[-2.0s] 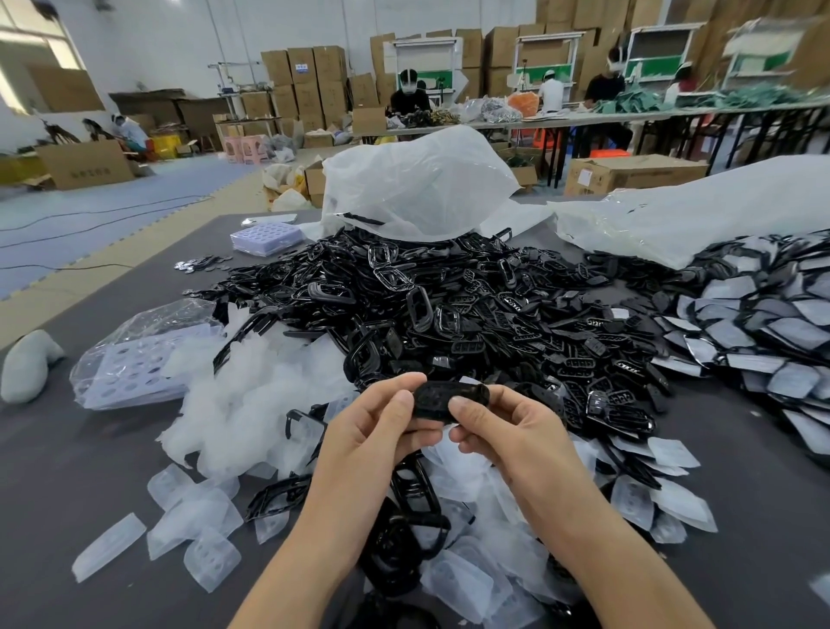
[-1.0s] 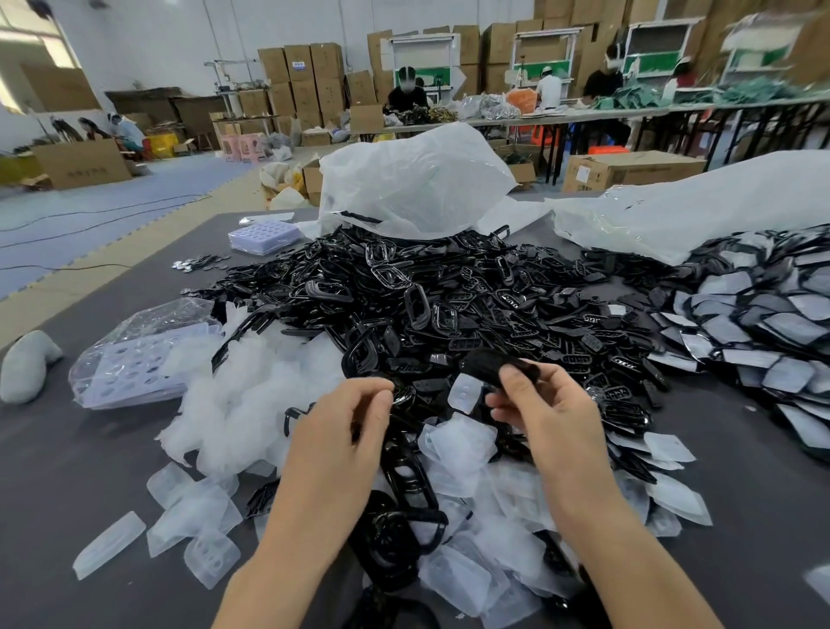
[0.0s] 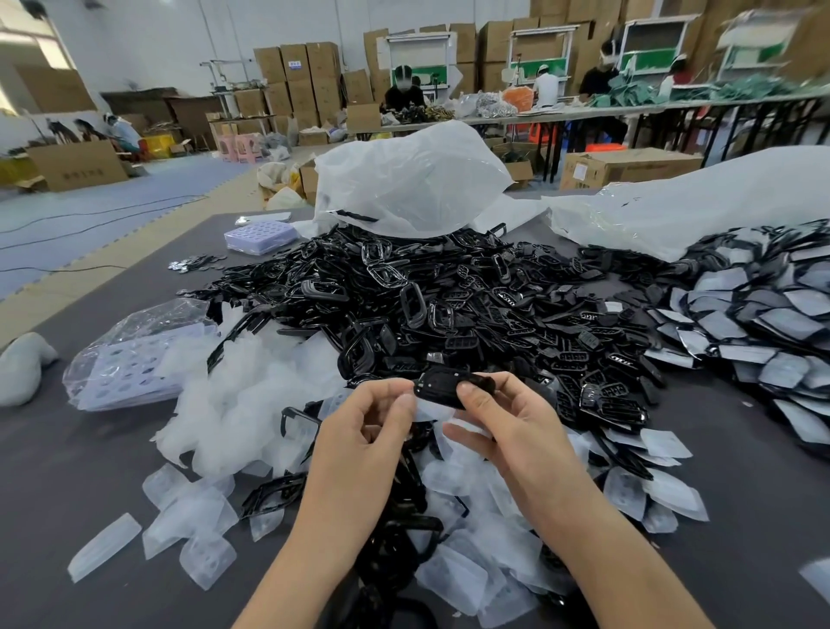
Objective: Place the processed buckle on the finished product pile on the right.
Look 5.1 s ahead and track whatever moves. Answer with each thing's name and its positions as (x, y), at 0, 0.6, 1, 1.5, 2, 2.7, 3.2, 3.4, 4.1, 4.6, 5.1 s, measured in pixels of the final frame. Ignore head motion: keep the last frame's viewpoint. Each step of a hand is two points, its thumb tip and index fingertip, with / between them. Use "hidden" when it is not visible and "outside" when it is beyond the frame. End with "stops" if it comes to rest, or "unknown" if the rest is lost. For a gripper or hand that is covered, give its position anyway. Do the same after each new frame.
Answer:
black plastic buckle: (453, 386) (466, 382) (459, 384) (450, 385) (439, 389) (448, 405) (458, 405) (462, 402) (446, 397) (449, 399) (466, 409)
translucent plastic film cover: hidden (356, 371) (376, 369) (447, 409) (425, 401) (439, 406) (450, 405) (456, 402) (438, 399) (441, 400) (456, 410)
left hand: (412, 396)/(423, 388) (336, 376)/(350, 370) (366, 387)/(374, 354) (434, 404)/(437, 397) (410, 400)/(401, 385) (417, 404)/(433, 385) (419, 408)/(449, 379) (430, 409)/(444, 382) (414, 401)/(432, 393) (418, 404)/(436, 401) (433, 411)/(454, 407)
right hand: (457, 388)/(454, 389) (469, 384)/(464, 386) (462, 389)/(461, 392) (448, 396)/(454, 383) (449, 385)/(434, 380) (439, 406)/(423, 384) (433, 403)/(433, 388) (438, 403)/(439, 377) (455, 385)/(432, 381) (451, 389)/(431, 385) (442, 402)/(442, 395)

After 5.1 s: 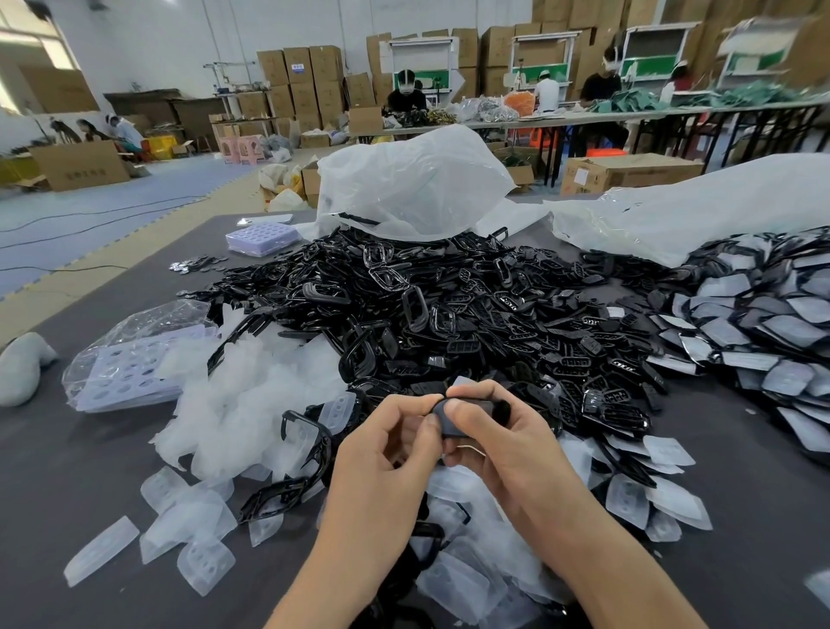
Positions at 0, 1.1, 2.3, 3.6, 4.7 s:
black plastic buckle: (469, 415) (489, 423) (456, 407) (451, 422) hidden
translucent plastic film cover: (459, 416) (486, 425) (447, 411) (443, 424) hidden
left hand: (436, 417)/(458, 413) (483, 485)/(521, 461) (428, 415)/(440, 421) (426, 423)/(459, 409) (569, 587)/(562, 533)
right hand: (445, 408)/(445, 401) (479, 403)/(485, 402) (449, 407)/(439, 387) (456, 411)/(449, 412) (647, 383)/(646, 334)

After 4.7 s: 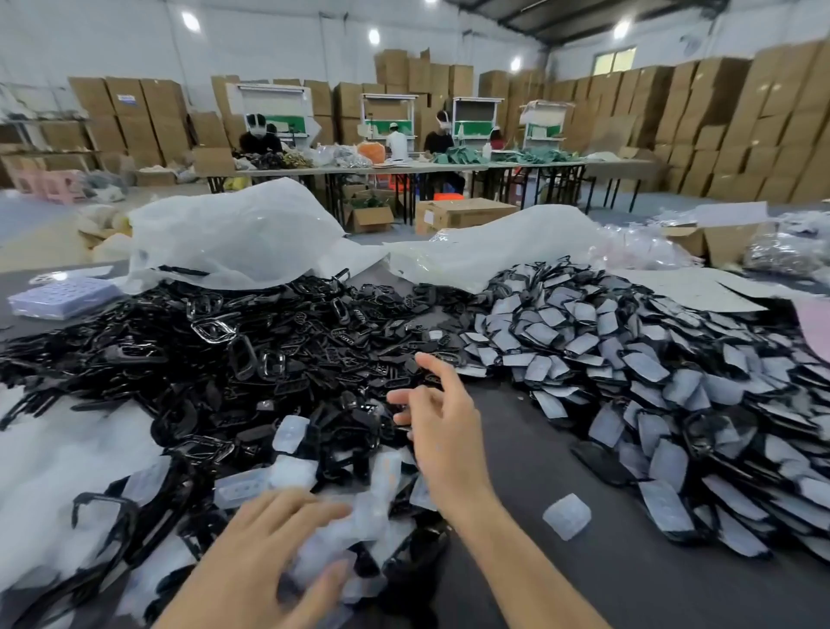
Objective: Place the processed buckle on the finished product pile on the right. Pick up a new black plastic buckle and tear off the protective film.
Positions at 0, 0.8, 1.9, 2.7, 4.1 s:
black plastic buckle: hidden hidden (306, 431) (317, 432) (251, 448)
left hand: (350, 575)/(354, 532) (196, 483)/(166, 457) (199, 451)/(224, 450) (262, 421)/(256, 403) (226, 445)/(225, 452)
right hand: (420, 389)/(415, 350) (292, 454)/(293, 432) (308, 423)/(287, 406) (323, 419)/(296, 425) (272, 445)/(251, 427)

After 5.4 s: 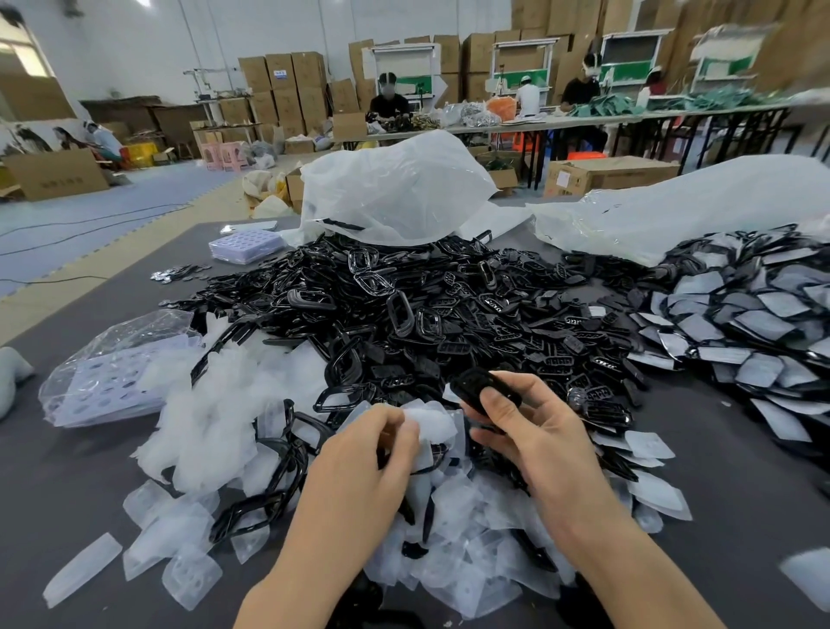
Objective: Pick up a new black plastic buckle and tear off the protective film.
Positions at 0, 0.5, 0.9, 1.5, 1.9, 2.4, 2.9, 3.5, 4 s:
black plastic buckle: (484, 392) (467, 399) (465, 397) (475, 391) (476, 392) (442, 420) (450, 424) (466, 420) (478, 414)
translucent plastic film cover: hidden hidden hidden (428, 418) (449, 420) (428, 417) (444, 422) (458, 420) (474, 413)
left hand: (415, 423)/(419, 438) (427, 422)/(430, 382) (422, 416)/(433, 393) (423, 412)/(423, 418) (425, 410)/(438, 403) (420, 406)/(414, 422) (412, 415)/(432, 406) (425, 421)/(450, 412) (427, 424)/(456, 407)
right hand: (482, 395)/(479, 383) (467, 405)/(456, 390) (466, 404)/(448, 390) (478, 396)/(461, 382) (481, 399)/(474, 370) (449, 414)/(426, 382) (442, 419)/(433, 396) (443, 419)/(447, 406) (463, 407)/(456, 400)

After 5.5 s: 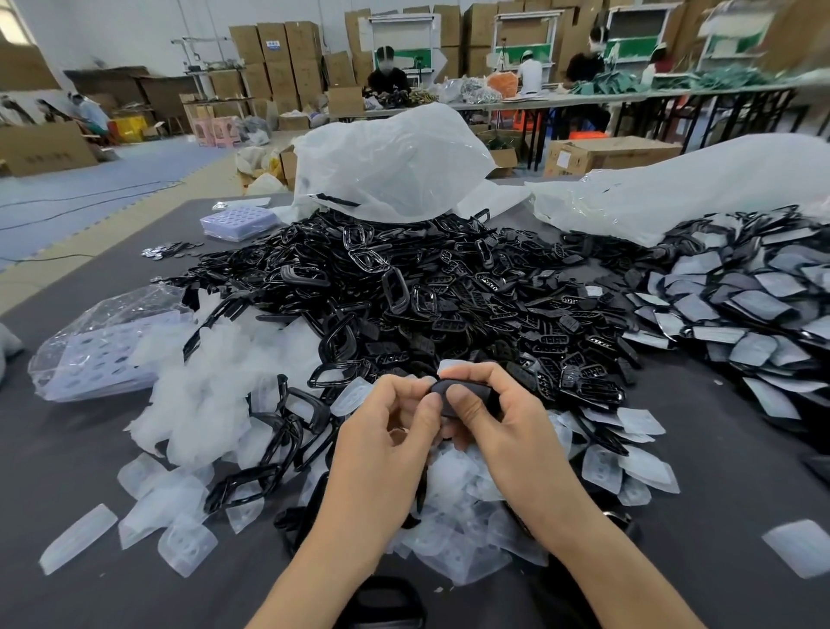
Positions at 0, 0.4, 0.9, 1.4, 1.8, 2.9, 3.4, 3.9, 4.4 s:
black plastic buckle: (464, 397) (448, 389) (452, 390) (471, 408) (485, 409) (451, 405) (464, 418) hidden hidden
translucent plastic film cover: (458, 397) (440, 389) (444, 391) (465, 408) (485, 413) (444, 405) (457, 416) hidden hidden
left hand: (437, 396)/(444, 399) (422, 391)/(438, 389) (425, 395)/(438, 403) (441, 408)/(467, 404) (449, 420)/(470, 383) (424, 399)/(437, 392) (425, 407)/(451, 393) (426, 393)/(438, 359) (344, 390)/(328, 371)
right hand: (453, 390)/(438, 378) (456, 381)/(442, 372) (460, 378)/(435, 373) (442, 405)/(448, 399) (466, 383)/(483, 393) (442, 404)/(434, 395) (475, 414)/(460, 411) outside (434, 399)/(442, 354)

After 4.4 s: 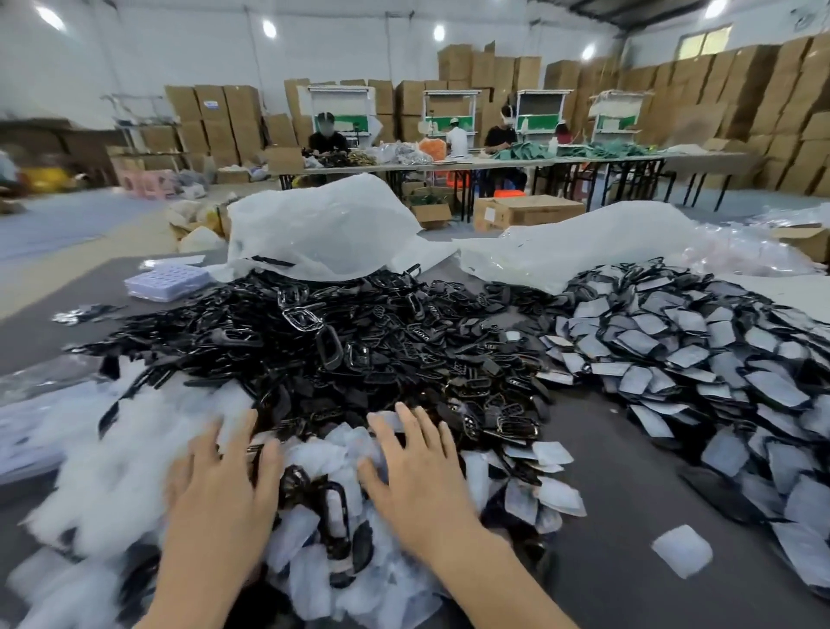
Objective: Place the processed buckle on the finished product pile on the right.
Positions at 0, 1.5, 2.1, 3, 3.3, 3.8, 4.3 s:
black plastic buckle frame: hidden (401, 418) (394, 418) (421, 392) (418, 394) (407, 403) (398, 414)
small glossy black insert: hidden hidden hidden hidden (381, 458) (343, 438) (318, 456)
left hand: (271, 451)/(257, 433) (316, 444)/(330, 432) (282, 428)/(303, 421) (391, 496)/(399, 451) (385, 460)/(393, 459) (343, 441)/(351, 423) (320, 437)/(333, 432)
right hand: (362, 451)/(371, 406) (387, 417)/(382, 414) (400, 417)/(391, 396) (433, 399)/(428, 375) (430, 398)/(424, 375) (416, 405)/(408, 383) (399, 410)/(397, 396)

